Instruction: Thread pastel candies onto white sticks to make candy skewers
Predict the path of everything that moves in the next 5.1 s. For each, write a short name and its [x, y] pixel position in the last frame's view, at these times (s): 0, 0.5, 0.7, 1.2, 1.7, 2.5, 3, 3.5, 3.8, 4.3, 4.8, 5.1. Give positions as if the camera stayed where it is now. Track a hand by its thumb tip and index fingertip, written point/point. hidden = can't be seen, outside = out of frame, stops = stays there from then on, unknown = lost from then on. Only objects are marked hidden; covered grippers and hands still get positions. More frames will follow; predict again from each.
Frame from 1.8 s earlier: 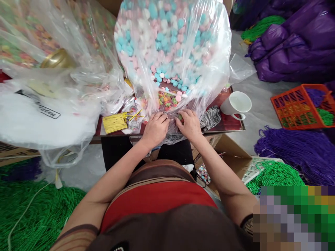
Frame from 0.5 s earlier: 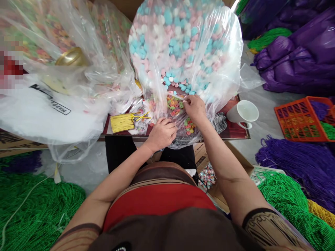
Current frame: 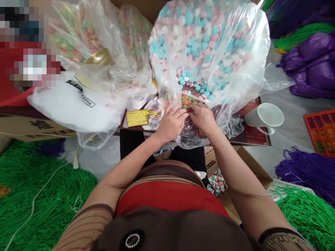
large clear bag of pastel candies: [207, 59] [206, 59] [206, 60] [206, 60] [207, 62] [209, 63] [208, 63] [207, 63] [208, 63] [213, 65] [215, 65] [216, 64]
left hand: [182, 119]/[186, 116] [172, 115]/[176, 115] [169, 114]/[173, 117] [161, 116]/[164, 119] [159, 118]/[162, 120] [160, 117]/[162, 120] [158, 116]/[161, 119] [172, 131]/[180, 125] [166, 125]/[169, 125] [174, 126]/[177, 130] [170, 129]/[175, 132] [167, 130]/[173, 134]
right hand: [188, 111]/[186, 109] [182, 115]/[177, 116] [184, 110]/[180, 109] [185, 111]/[180, 107] [184, 110]/[182, 109] [185, 109]/[183, 106] [170, 115]/[166, 114] [180, 116]/[176, 117] [184, 119]/[179, 120] [187, 117]/[182, 116] [188, 120]/[178, 118] [173, 117]/[167, 119]

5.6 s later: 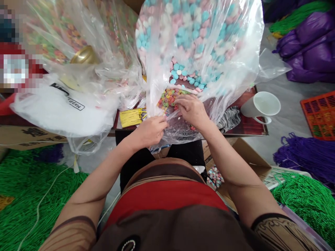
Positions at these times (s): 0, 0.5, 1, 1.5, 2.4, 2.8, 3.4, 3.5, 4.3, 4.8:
handful of colorful ring candies: hidden hidden hidden hidden [198, 121] [198, 121] [204, 116] [205, 116] [214, 110] [214, 106]
left hand: [162, 127]/[167, 129] [155, 104]/[158, 105] [164, 113]/[165, 110] [160, 117]/[162, 115] [177, 133]/[177, 122] [176, 127]/[176, 128] [183, 129]/[183, 130] [182, 129]/[182, 131] [182, 129]/[182, 132] [188, 127]/[186, 126]
right hand: [178, 104]/[170, 106] [179, 118]/[174, 122] [180, 119]/[173, 123] [179, 120]/[172, 123] [207, 107]/[197, 106] [209, 115]/[200, 114] [186, 117]/[189, 110] [187, 116]/[188, 112] [212, 93]/[210, 98] [217, 94]/[214, 96]

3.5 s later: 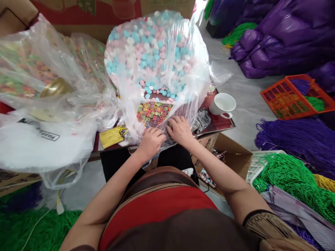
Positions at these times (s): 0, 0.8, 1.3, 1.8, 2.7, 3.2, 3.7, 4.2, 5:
handful of colorful ring candies: [179, 122] [185, 116] [184, 113] [251, 101] [252, 40] [249, 44] hidden hidden hidden
small clear bag of ring candies: hidden [211, 88] [211, 88] [211, 88] [212, 85] [212, 85] [216, 81] [209, 86] [209, 89]
left hand: [164, 138]/[165, 139] [164, 138]/[165, 140] [168, 135]/[167, 134] [198, 91]/[200, 91] [216, 71]/[222, 70] [217, 74]/[217, 80] [214, 71]/[213, 77] [213, 73]/[211, 78] [208, 80]/[218, 71]
right hand: [167, 125]/[167, 121] [181, 102]/[181, 106] [185, 102]/[183, 105] [247, 83]/[243, 95] [252, 20]/[246, 36] [253, 23]/[246, 38] [228, 47]/[227, 54] [219, 70]/[214, 71] unknown

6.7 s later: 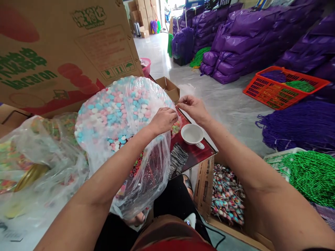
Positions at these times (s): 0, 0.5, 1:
left hand: [175, 118]/[176, 120] [175, 121]/[176, 123] [168, 117]/[171, 116]
right hand: [177, 105]/[179, 103] [176, 112]/[174, 111] [183, 107]/[178, 107]

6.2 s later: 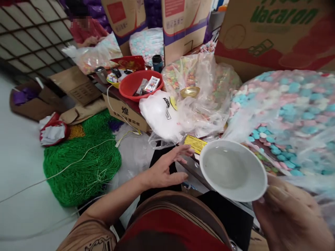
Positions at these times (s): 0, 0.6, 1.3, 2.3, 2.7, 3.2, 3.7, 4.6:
white ceramic mug: hidden [177, 162] [172, 158] [124, 76] [131, 81] [133, 83] [134, 84] [134, 79]
left hand: [189, 180]/[193, 147] [176, 193]/[180, 141] [174, 174]/[180, 138] [132, 77]/[118, 65] [137, 84]/[125, 74] [139, 85]/[128, 80] [140, 86]/[130, 81] [141, 83]/[129, 74]

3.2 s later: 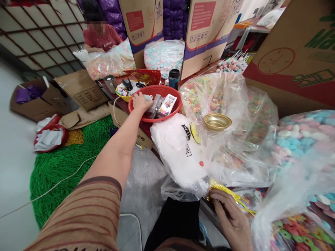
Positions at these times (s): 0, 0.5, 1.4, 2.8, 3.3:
left hand: [152, 101]/[140, 93] [153, 102]/[142, 95] [154, 99]/[141, 87] [141, 93]/[144, 89] [197, 138]/[198, 125]
right hand: [215, 199]/[210, 197] [215, 199]/[210, 196] [246, 163]/[237, 160] [220, 129]/[215, 127] [215, 135]/[208, 132]

